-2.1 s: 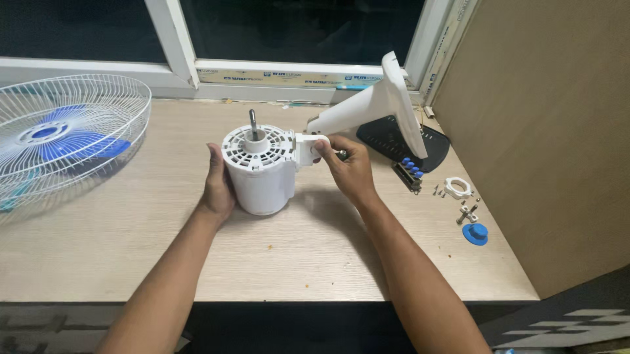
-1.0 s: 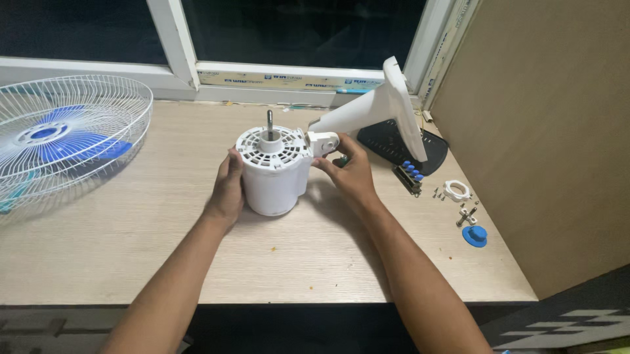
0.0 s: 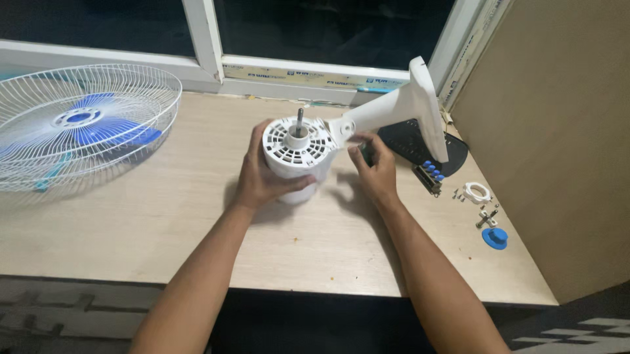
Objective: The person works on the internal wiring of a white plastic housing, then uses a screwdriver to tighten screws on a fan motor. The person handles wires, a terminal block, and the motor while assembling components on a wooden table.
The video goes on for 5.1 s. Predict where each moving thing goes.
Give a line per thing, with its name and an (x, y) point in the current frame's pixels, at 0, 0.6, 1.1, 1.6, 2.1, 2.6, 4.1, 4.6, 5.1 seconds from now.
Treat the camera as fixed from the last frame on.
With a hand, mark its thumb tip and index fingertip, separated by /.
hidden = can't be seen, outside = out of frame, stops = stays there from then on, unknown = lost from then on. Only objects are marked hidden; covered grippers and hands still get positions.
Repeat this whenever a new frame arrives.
white fan motor housing: (298, 159) (282, 156) (284, 158) (281, 157) (273, 159) (264, 157) stops
green-handled screwdriver: (367, 153) (369, 157) (345, 154) (340, 164) (329, 170) (315, 172) (308, 176) (307, 179) (312, 177)
left hand: (315, 182)/(282, 123) (306, 193)/(296, 133) (304, 192)/(298, 137) (255, 153)/(270, 141) (267, 149)/(256, 134) (256, 139)/(250, 130) (249, 135)/(237, 120) stops
right hand: (350, 147)/(354, 136) (369, 134)/(367, 139) (334, 155)/(350, 147) (330, 165)/(329, 157) (324, 171)/(326, 169) (316, 170)/(315, 184) (303, 179)/(307, 179) (300, 180)/(303, 176) (309, 175)/(308, 174)

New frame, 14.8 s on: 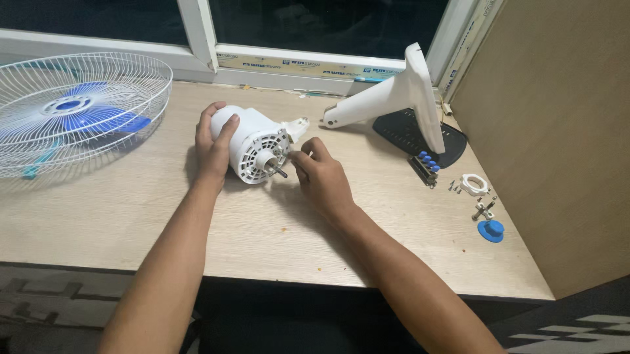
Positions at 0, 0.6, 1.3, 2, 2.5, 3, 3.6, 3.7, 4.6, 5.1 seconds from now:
right hand: (295, 163)/(289, 156) (289, 163)/(292, 162) (292, 166)/(288, 156) (292, 167)/(291, 159) (296, 169)/(285, 160) (296, 158)/(296, 147) (294, 179)/(278, 151) (292, 181)/(276, 153) (293, 156)/(291, 146) (291, 166)/(290, 157)

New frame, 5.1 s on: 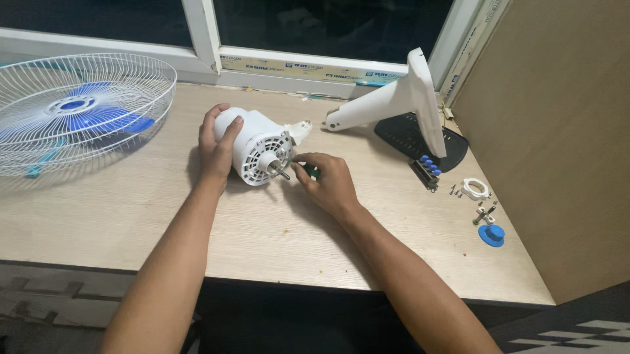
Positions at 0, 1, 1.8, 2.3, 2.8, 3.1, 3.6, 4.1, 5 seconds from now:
white fan motor housing: (254, 145) (254, 145) (254, 145) (253, 145) (253, 145) (253, 145) (259, 148) (267, 152) (270, 153)
green-handled screwdriver: (306, 167) (307, 165) (304, 167) (302, 167) (298, 167) (298, 165) (315, 153) (314, 159) (317, 158)
left hand: (240, 121)/(230, 108) (240, 121)/(229, 107) (240, 121)/(229, 108) (239, 122)/(230, 108) (239, 121)/(229, 108) (239, 122)/(228, 108) (246, 124)/(236, 111) (254, 126)/(239, 113) (258, 127)/(242, 114)
right hand: (293, 167)/(292, 158) (299, 163)/(296, 158) (291, 167)/(290, 159) (295, 168)/(289, 159) (295, 169)/(287, 159) (300, 172)/(286, 159) (305, 149)/(304, 151) (294, 161)/(296, 164) (297, 161)/(297, 172)

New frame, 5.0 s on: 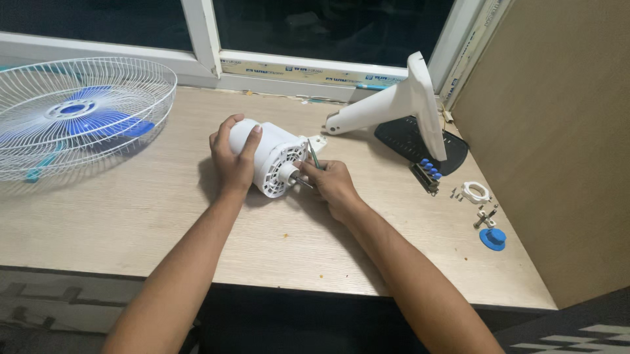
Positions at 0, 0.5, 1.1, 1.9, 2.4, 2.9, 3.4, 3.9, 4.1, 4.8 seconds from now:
white fan motor housing: (270, 156) (269, 156) (269, 157) (270, 156) (269, 156) (268, 156) (257, 144) (256, 144) (253, 145) (261, 141)
green-handled screwdriver: (317, 161) (315, 160) (329, 159) (401, 156) (400, 158) (338, 152) (337, 154) (319, 161) (311, 174) (309, 173)
small metal screw: hidden hidden (305, 173) hidden hidden (398, 170) stops
left hand: (258, 130)/(242, 118) (258, 130)/(243, 117) (259, 129)/(244, 117) (259, 128)/(245, 117) (258, 128)/(244, 116) (255, 130)/(245, 117) (244, 123)/(227, 112) (244, 123)/(227, 111) (236, 127)/(220, 114) (247, 127)/(226, 110)
right hand: (298, 165)/(297, 175) (302, 161)/(305, 177) (316, 162)/(310, 170) (392, 163)/(401, 154) (391, 168)/(398, 157) (333, 151)/(329, 149) (327, 152)/(324, 156) (317, 161)/(312, 160) (304, 172)/(301, 173) (312, 171)/(306, 179)

